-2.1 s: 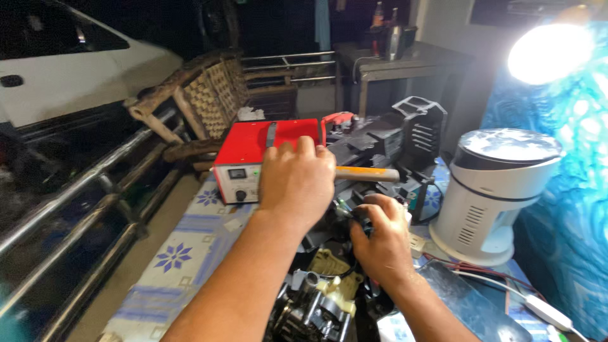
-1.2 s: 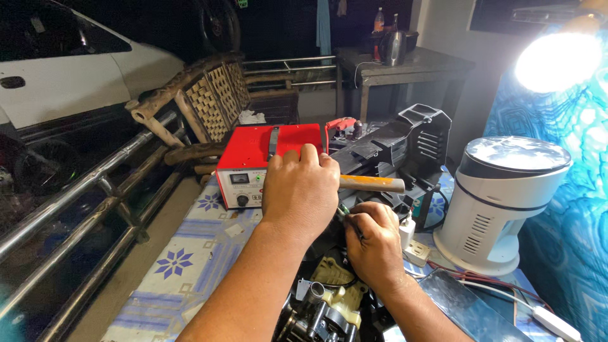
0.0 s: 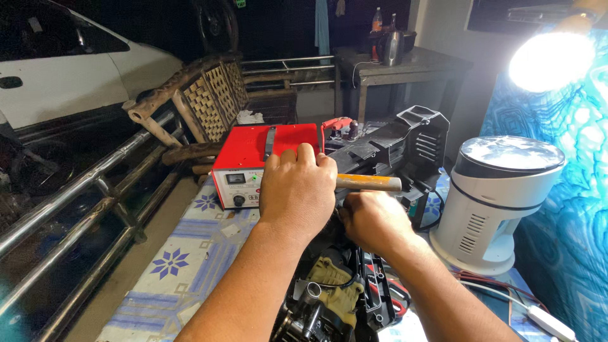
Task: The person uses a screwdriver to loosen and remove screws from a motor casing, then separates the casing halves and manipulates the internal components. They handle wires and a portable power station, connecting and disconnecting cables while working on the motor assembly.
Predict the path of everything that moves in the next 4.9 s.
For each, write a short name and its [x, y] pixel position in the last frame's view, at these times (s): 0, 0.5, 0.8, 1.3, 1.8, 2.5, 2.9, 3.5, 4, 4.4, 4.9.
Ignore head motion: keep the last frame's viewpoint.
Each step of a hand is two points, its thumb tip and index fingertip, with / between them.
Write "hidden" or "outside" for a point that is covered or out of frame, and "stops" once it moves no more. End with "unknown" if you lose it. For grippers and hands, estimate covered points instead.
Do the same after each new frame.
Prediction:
knife with orange wooden handle: [347, 181] [337, 170] [321, 166] stops
black plastic casing half: [368, 160] [360, 155] [354, 169] [353, 170] [352, 171] [353, 170] [351, 169] [350, 170] [355, 171] stops
left hand: [320, 173]/[319, 159] [313, 170]/[309, 165] [299, 169]/[296, 171] [299, 171]/[294, 174] [301, 170]/[296, 173] [303, 170]/[295, 173] [300, 170]/[295, 172] [298, 169]/[293, 171] [301, 171]/[295, 172] stops
right hand: [344, 213]/[354, 218] [339, 213]/[351, 213] [336, 211]/[348, 213] [337, 216]/[349, 214] [344, 222]/[353, 219] [336, 209]/[345, 209] [337, 213]/[345, 210] [340, 217]/[347, 214] [356, 228]/[353, 218] [363, 223]/[361, 216] [361, 222]/[358, 211]

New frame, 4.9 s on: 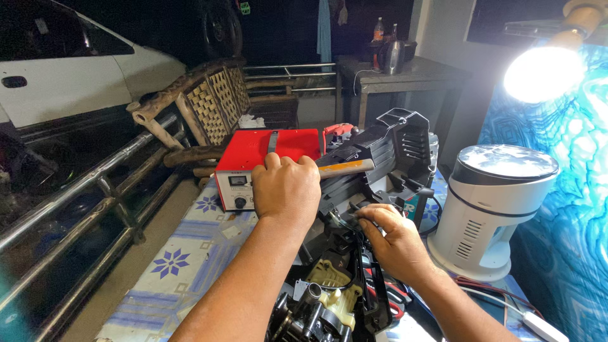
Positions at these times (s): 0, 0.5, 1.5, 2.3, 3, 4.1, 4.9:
knife with orange wooden handle: [328, 171] [328, 170] [326, 171] [324, 168] [317, 169] [319, 170] [363, 158]
black plastic casing half: [358, 176] [358, 175] [355, 176] [351, 173] [344, 175] [346, 176] [360, 169]
small wire connector with black wires: [351, 219] [350, 220] hidden hidden hidden [337, 218] hidden
left hand: [304, 177]/[299, 179] [303, 175]/[299, 177] [303, 176]/[298, 177] [300, 173]/[296, 175] [296, 179]/[291, 180] [321, 179]/[297, 180] [356, 169]/[347, 180]
right hand: [361, 226]/[359, 215] [359, 239]/[360, 229] [328, 222]/[340, 218] [330, 227]/[338, 218] [329, 231]/[335, 224] [340, 225]/[348, 209] [350, 222]/[350, 214]

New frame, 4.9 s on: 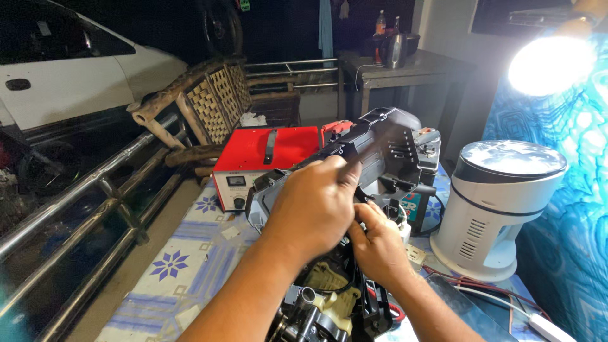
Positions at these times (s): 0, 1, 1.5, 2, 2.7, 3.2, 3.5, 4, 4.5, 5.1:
knife with orange wooden handle: [359, 157] [283, 160] [283, 165] [272, 171] [271, 176] [271, 175] [271, 176] [273, 177] [274, 179] [273, 186]
black plastic casing half: [356, 168] [345, 170] [337, 176] [335, 173] stops
left hand: [352, 168]/[343, 179] [319, 182]/[323, 190] [309, 185]/[315, 191] [301, 188]/[307, 187] [305, 194]/[305, 189] [304, 192]/[306, 189] [305, 193]/[306, 190] [307, 195]/[307, 192] [310, 195]/[311, 199] [312, 197]/[310, 204]
right hand: [349, 222]/[349, 214] [345, 217]/[341, 217] [343, 221]/[340, 217] [339, 220]/[337, 214] [335, 216]/[333, 214] [335, 214]/[333, 210] [334, 216]/[334, 213] [333, 215]/[334, 213] stops

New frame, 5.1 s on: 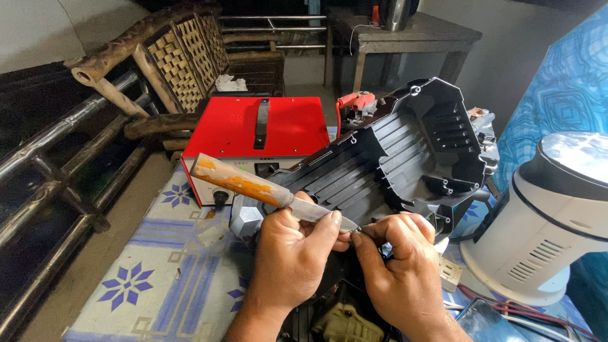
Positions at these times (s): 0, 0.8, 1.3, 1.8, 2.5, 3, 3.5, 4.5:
knife with orange wooden handle: [277, 196] [288, 176] [303, 169] [290, 175] [291, 176] [294, 178] [296, 188] [292, 191]
black plastic casing half: [366, 173] [368, 176] [378, 179] [375, 174] stops
small wire connector with black wires: [358, 232] [359, 230] [372, 232] [369, 230] [369, 229] [373, 229] stops
left hand: [335, 214]/[333, 225] [340, 204]/[345, 213] [354, 198]/[349, 200] [344, 201]/[341, 201] [343, 204]/[341, 203] [347, 205]/[346, 200] [358, 203]/[357, 207] [351, 203]/[352, 204]
right hand: [358, 236]/[367, 242] [362, 238]/[364, 224] [374, 240]/[374, 222] [374, 241]/[377, 223] [377, 236]/[372, 224] [380, 235]/[376, 218] stops

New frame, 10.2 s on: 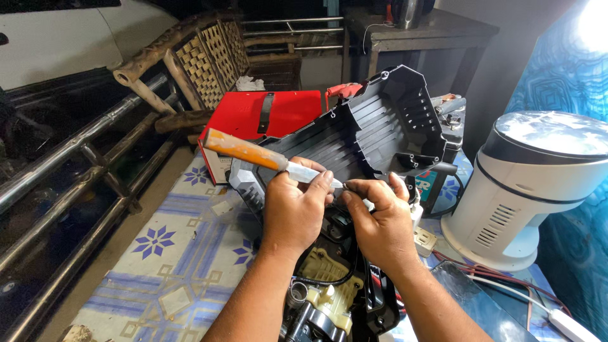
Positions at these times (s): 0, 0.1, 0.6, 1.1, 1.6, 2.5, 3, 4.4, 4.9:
knife with orange wooden handle: [277, 163] [277, 163] [275, 165] [271, 163] [275, 162] [278, 160] [279, 157] [222, 162] [240, 157]
black plastic casing half: [344, 144] [344, 144] [343, 144] [343, 144] [344, 145] [342, 144] [342, 145] [337, 150] [357, 151]
left hand: [330, 172]/[328, 175] [330, 171]/[328, 173] [323, 172]/[325, 174] [324, 170]/[324, 175] [326, 172]/[324, 178] [328, 173]/[326, 182] [326, 172]/[328, 181] [256, 159]/[266, 171] [281, 163]/[282, 179]

